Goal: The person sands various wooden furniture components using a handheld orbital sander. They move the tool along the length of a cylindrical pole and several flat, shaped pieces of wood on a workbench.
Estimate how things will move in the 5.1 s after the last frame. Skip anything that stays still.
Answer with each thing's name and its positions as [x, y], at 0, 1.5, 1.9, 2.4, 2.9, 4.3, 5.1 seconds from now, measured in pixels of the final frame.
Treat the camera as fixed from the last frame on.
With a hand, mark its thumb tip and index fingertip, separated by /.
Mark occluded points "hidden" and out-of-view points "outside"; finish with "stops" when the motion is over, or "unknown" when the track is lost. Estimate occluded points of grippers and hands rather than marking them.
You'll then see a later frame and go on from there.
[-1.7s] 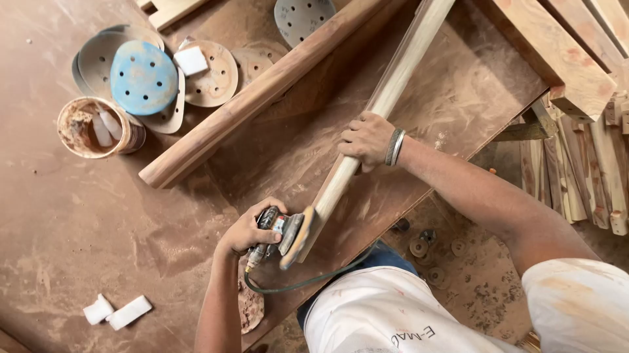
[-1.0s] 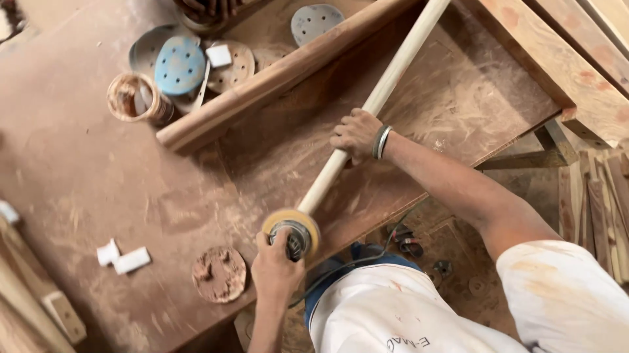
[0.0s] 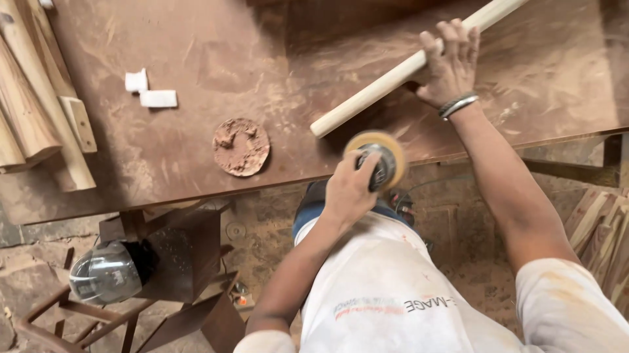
black and yellow orbital sander: [374, 165] [435, 125] [470, 88] [461, 91] [521, 26] stops
pale wooden board with rounded edge: [437, 54] [414, 17] [414, 17] [394, 22] [397, 32] outside [399, 38]
left hand: [373, 184]/[379, 154] [407, 161]/[414, 122] [395, 94]/[388, 73] [338, 92]/[326, 75] [335, 111]/[325, 97] [285, 44]/[254, 18] [243, 81]/[225, 85]
right hand: [421, 81]/[423, 41] [427, 140]/[467, 113] [467, 105]/[492, 66] [450, 108]/[462, 55] outside outside [343, 83]/[321, 73]

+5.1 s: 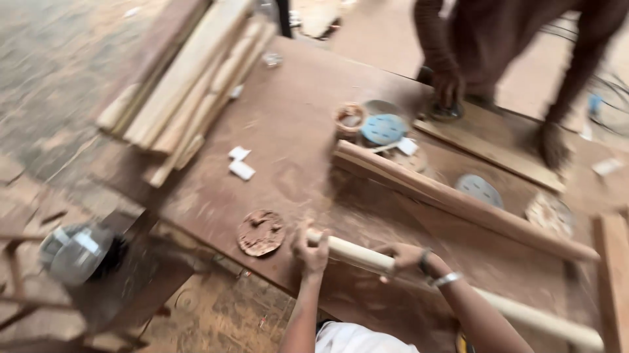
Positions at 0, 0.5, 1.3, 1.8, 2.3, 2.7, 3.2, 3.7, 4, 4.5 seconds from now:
pale wooden board with rounded edge: [447, 289] [447, 273] [442, 279] [456, 282] [466, 277] [495, 282] stops
left hand: [326, 229]/[312, 221] [324, 222]/[317, 221] [323, 221]/[327, 225] [332, 219]/[334, 222] [340, 219]/[339, 212] [433, 287]/[440, 280] [450, 294]/[460, 291] [444, 296]/[455, 293] [440, 297]/[453, 294] [439, 300]/[450, 297]
right hand: [385, 280]/[371, 259] [452, 250]/[451, 248] [485, 263]/[481, 263] [533, 304]/[523, 303] [511, 327]/[515, 314] [441, 292]/[455, 292] [453, 294]/[469, 298] [454, 297]/[469, 301] stops

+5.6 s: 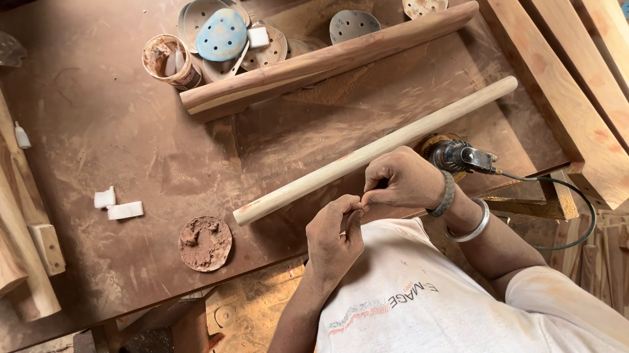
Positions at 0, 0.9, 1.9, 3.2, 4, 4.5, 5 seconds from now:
black and yellow orbital sander: [452, 156] [452, 156] [452, 156] [438, 163] [417, 165] [429, 173] [429, 173]
pale wooden board with rounded edge: [375, 150] [375, 150] [375, 150] [364, 151] [345, 166] [343, 171] [338, 170]
left hand: [361, 207]/[357, 198] [356, 214]/[347, 209] [381, 251]/[369, 243] [241, 213]/[224, 210] [224, 217]/[211, 220] stops
right hand: [363, 204]/[372, 192] [360, 210]/[371, 204] [380, 245]/[379, 238] [438, 181]/[443, 135] [413, 189]/[405, 164] [411, 233]/[407, 208] [408, 233]/[404, 207]

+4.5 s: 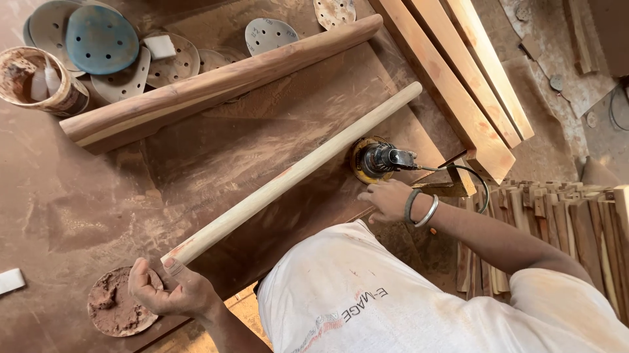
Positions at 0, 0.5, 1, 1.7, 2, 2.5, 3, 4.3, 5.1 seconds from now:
pale wooden board with rounded edge: [297, 174] [292, 174] [291, 177] [296, 179] [297, 174] [293, 173] [290, 172] [288, 161] [289, 162]
left hand: [164, 257]/[148, 262] [159, 259]/[142, 262] [157, 260]/[147, 259] [168, 276]/[165, 257] [171, 272]/[169, 255] [164, 267]/[166, 245] [138, 269]/[156, 249] [133, 255]/[154, 229] [133, 247]/[153, 229]
right hand: [371, 223]/[362, 198] [369, 224]/[359, 198] [360, 227]/[352, 201] [340, 199]/[357, 212] [338, 194]/[356, 209] stops

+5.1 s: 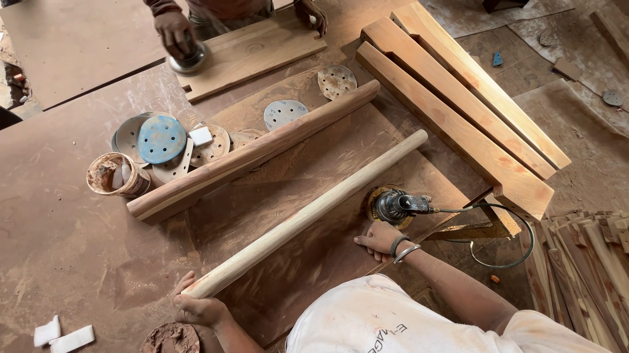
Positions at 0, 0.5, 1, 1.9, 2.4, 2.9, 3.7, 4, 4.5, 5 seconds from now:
pale wooden board with rounded edge: [309, 215] [310, 212] [293, 223] stops
left hand: [177, 295]/[195, 280] [177, 290]/[195, 279] [150, 309]/[176, 298] [149, 310]/[176, 292] [146, 310]/[173, 294] [144, 314]/[170, 296] stops

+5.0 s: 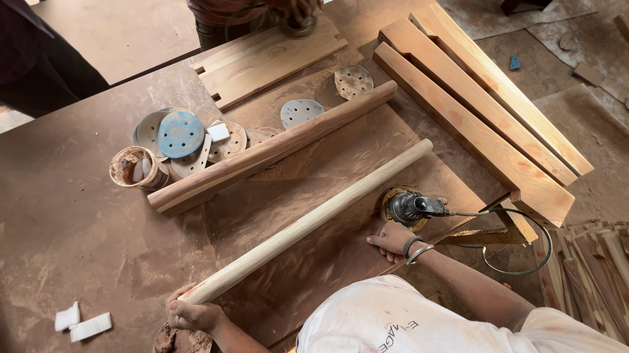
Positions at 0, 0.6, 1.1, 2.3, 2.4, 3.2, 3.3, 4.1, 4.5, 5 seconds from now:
black and yellow orbital sander: [407, 208] [407, 208] [407, 208] [407, 208] [407, 208] [407, 208] [407, 208] [407, 208] [407, 208] [369, 239]
pale wooden board with rounded edge: [310, 222] [309, 221] [310, 219] [321, 228] [323, 230] [324, 255] [327, 250] [293, 262] [296, 254] [291, 245]
left hand: [167, 307]/[193, 291] [169, 304]/[194, 290] [171, 305]/[195, 289] [360, 214]/[345, 198] [374, 205]/[360, 187] [431, 179]/[421, 153] [422, 183]/[414, 157] [192, 339]/[184, 328] [161, 344]/[156, 339] [148, 334]/[153, 327]
right hand: [369, 238]/[385, 254] [369, 237]/[386, 252] [369, 235]/[387, 250] [377, 243]/[394, 257] [378, 244]/[392, 255] [394, 269]/[403, 270] [392, 276]/[401, 274] [354, 285]/[370, 292] [356, 281]/[359, 278] [383, 244]/[381, 213]

